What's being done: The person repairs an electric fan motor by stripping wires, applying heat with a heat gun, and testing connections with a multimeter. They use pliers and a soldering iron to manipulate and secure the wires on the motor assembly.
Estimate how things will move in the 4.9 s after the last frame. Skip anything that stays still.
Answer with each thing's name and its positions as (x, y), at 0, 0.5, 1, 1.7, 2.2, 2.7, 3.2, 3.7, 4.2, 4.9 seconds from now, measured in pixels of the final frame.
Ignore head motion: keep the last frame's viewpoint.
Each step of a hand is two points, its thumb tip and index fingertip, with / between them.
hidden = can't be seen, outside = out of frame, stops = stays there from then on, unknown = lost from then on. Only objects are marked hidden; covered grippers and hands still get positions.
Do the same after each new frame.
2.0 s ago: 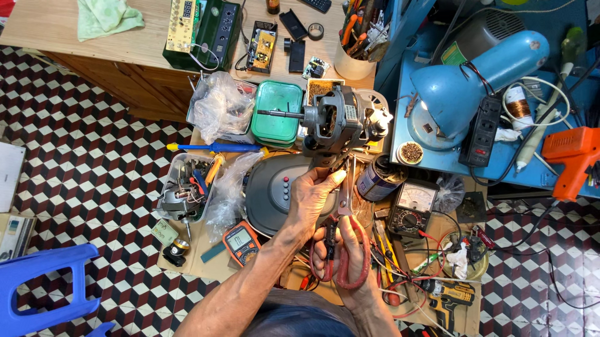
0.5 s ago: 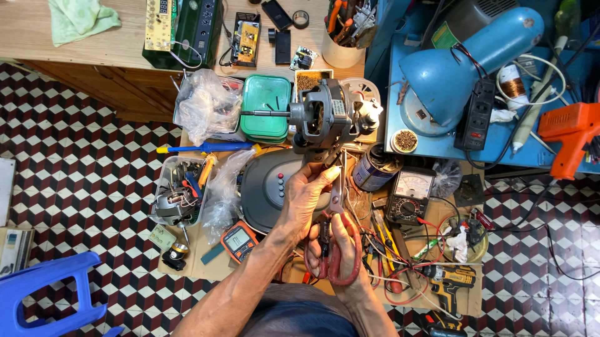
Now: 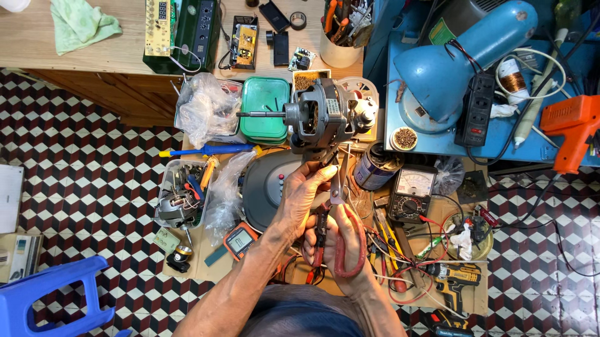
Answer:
right hand: (344, 207)/(310, 226) (348, 203)/(312, 221) (351, 207)/(315, 222) (347, 205)/(311, 222) (343, 206)/(315, 223) (349, 207)/(314, 222) (349, 208)/(326, 215) (346, 206)/(319, 219) (344, 210)/(314, 227) (335, 214)/(318, 219)

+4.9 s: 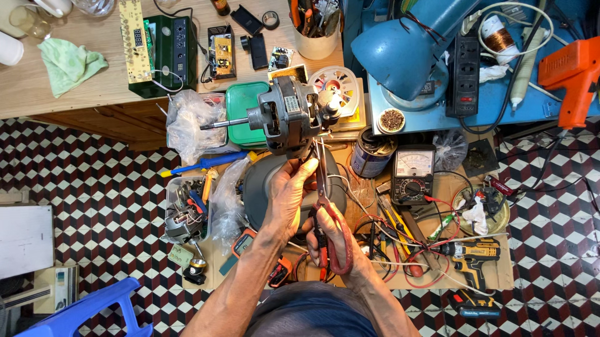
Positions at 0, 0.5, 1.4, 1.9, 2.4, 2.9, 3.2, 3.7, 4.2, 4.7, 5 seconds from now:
red-handled scissors: (325, 207) (327, 206) (330, 201) (328, 202) (328, 202) (328, 204) (348, 213) (375, 248) (367, 229) stops
left hand: (313, 164)/(311, 160) (313, 164)/(315, 161) (311, 164)/(316, 161) (316, 164)/(314, 161) (317, 165)/(313, 163) (318, 165)/(316, 163) (314, 164)/(321, 161) (314, 167)/(321, 162) (307, 165)/(312, 158) (304, 171)/(310, 166) (303, 186)/(294, 175)
right hand: (322, 212)/(310, 219) (316, 214)/(314, 227) (310, 215)/(341, 213) (325, 207)/(312, 219) (320, 207)/(313, 222) (318, 208)/(313, 225) (341, 218)/(330, 227) (366, 258)/(391, 262) (361, 200)/(361, 192) (326, 159)/(317, 161) (322, 160)/(315, 156)

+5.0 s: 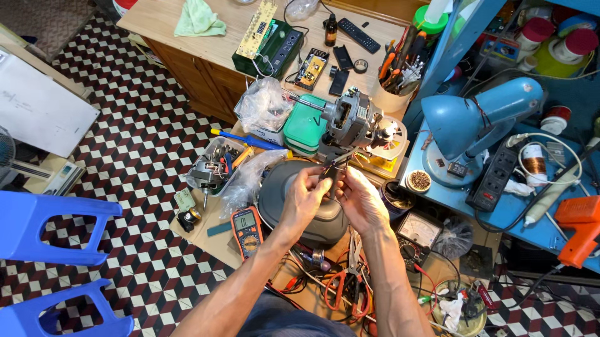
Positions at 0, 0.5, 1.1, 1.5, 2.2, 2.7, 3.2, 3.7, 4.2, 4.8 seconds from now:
black-sleeved fan motor wires: (338, 164) (341, 156) (345, 153) (343, 153) (340, 153) (342, 153) (342, 151) (339, 151) stops
left hand: (329, 179)/(325, 171) (333, 175)/(335, 158) (336, 167)/(338, 157) (333, 172)/(339, 160) (339, 167)/(335, 162) (336, 167)/(337, 162) (335, 166)/(335, 159) (330, 163)/(330, 158) stops
right hand: (352, 171)/(348, 167) (348, 170)/(344, 163) (350, 167)/(348, 161) (358, 163)/(352, 161) (351, 162)/(348, 157) (352, 162)/(349, 160) (351, 159)/(347, 156) (347, 158)/(345, 154) (341, 160)/(342, 155) (349, 160)/(348, 157)

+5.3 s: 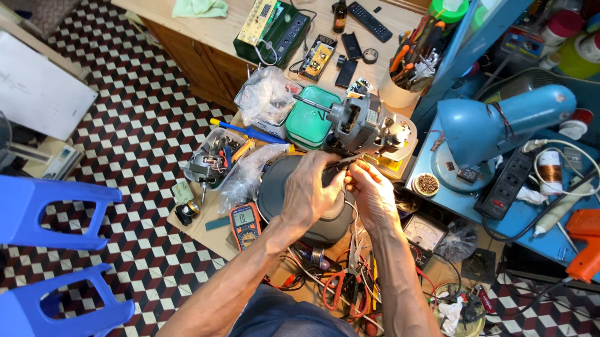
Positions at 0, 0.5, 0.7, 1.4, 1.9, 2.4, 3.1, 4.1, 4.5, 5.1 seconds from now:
black-sleeved fan motor wires: (348, 161) (358, 157) (360, 157) (364, 159) (359, 163) stops
left hand: (341, 175)/(335, 159) (352, 165)/(350, 158) (352, 166)/(355, 157) (360, 166)/(357, 160) (347, 165)/(353, 161) (349, 167)/(353, 161) (356, 162)/(360, 161) (357, 167)/(358, 165) stops
right hand: (354, 168)/(352, 165) (364, 169)/(362, 165) (366, 168)/(362, 166) (369, 175)/(366, 169) (361, 174)/(358, 169) (353, 171)/(353, 167) (358, 179)/(360, 167) (361, 180)/(366, 170) (361, 177)/(367, 168) (358, 174)/(360, 170)

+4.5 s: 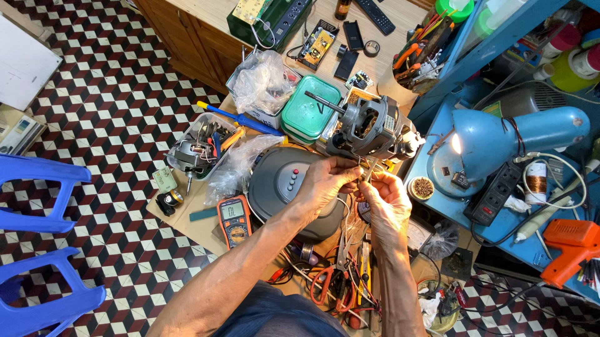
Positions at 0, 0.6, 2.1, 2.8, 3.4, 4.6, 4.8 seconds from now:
right hand: (364, 182)/(371, 173) (362, 178)/(363, 173) (363, 170)/(361, 166) (361, 166)/(366, 160) (363, 160)/(365, 155) (352, 194)/(360, 185) (355, 193)/(363, 184)

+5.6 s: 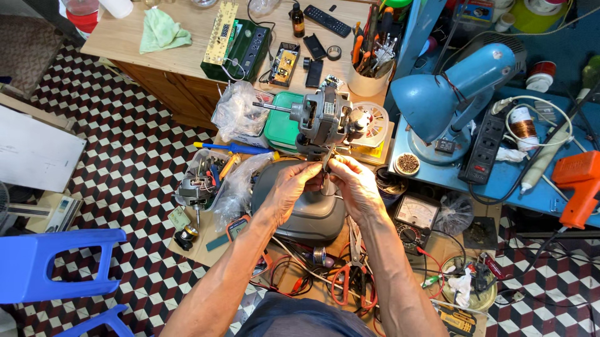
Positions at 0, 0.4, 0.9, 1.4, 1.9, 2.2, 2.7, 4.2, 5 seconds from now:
black-sleeved fan motor wires: (327, 160) (326, 161) (325, 161) (332, 159) (332, 159) (332, 159) (332, 159) (327, 150) (316, 145)
left hand: (318, 166)/(326, 169) (316, 173)/(323, 167) (315, 172)/(321, 168) (344, 248)/(350, 248) (362, 298)/(372, 301) (346, 292)/(356, 296) (330, 268)/(337, 274) (314, 161)/(317, 156) (298, 150)/(304, 145)
right hand: (334, 163)/(332, 159) (335, 165)/(331, 161) (329, 169)/(329, 162) (302, 215)/(291, 215) (249, 261)/(233, 269) (249, 242)/(233, 250) (300, 219)/(291, 216) (330, 179)/(336, 178) (329, 191)/(327, 187)

